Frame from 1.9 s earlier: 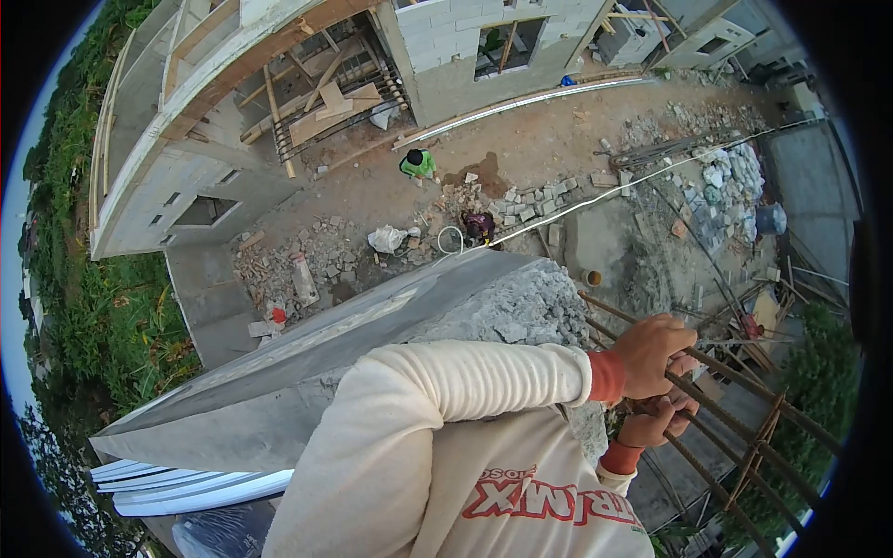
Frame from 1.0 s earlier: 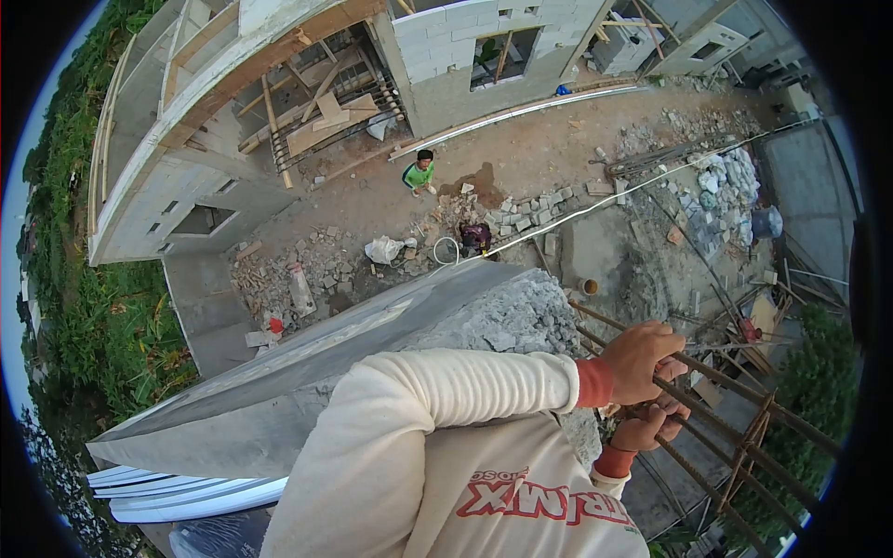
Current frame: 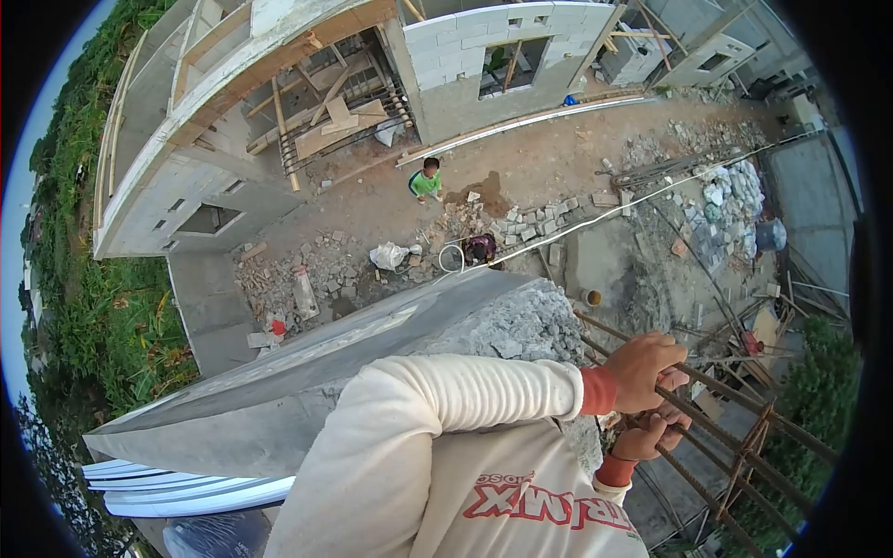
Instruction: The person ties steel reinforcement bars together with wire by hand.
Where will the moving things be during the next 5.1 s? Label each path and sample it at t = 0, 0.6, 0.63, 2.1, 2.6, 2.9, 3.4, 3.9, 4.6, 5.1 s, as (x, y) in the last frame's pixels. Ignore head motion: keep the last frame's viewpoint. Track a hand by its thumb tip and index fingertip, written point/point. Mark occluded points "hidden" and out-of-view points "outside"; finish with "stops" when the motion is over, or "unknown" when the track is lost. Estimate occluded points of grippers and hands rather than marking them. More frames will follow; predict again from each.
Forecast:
long rusty steel rebar cage: (709, 424) (709, 425) (709, 425) (696, 443) (683, 435) (686, 437) (684, 441) (715, 416) (705, 412) (709, 412)
right hand: (656, 420)/(667, 411) (655, 420)/(665, 412) (656, 420)/(665, 412) (667, 414)/(672, 425) (671, 415)/(664, 423) (675, 414)/(670, 424) (669, 412)/(671, 424) (664, 410)/(669, 406) stops

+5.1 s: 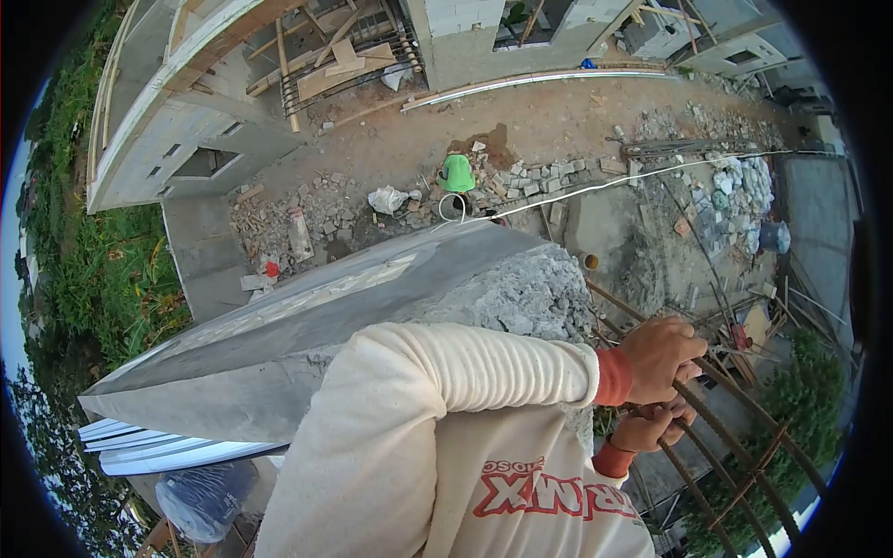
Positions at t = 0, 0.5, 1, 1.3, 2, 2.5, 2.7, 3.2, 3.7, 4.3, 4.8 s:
long rusty steel rebar cage: (712, 421) (709, 426) (703, 432) (702, 431) (707, 363) (681, 391) (693, 388) (669, 374) (649, 354) (644, 359) (642, 364)
left hand: (674, 379)/(680, 362) (682, 379)/(683, 365) (683, 386)/(688, 360) (685, 381)/(683, 362) (690, 360)/(678, 356) (690, 363)/(679, 362) (697, 367)/(693, 361) (705, 330)/(686, 333) (703, 331)/(685, 333) (702, 342)/(684, 347) (697, 350)/(682, 354)
right hand: (660, 409)/(670, 407) (664, 408)/(668, 408) (666, 407)/(671, 415) (662, 406)/(668, 413) (660, 410)/(674, 406) (656, 416)/(677, 412) (659, 407)/(680, 406) (644, 404)/(693, 388) (621, 360)/(651, 354) (612, 361)/(642, 355) (611, 366)/(639, 361)

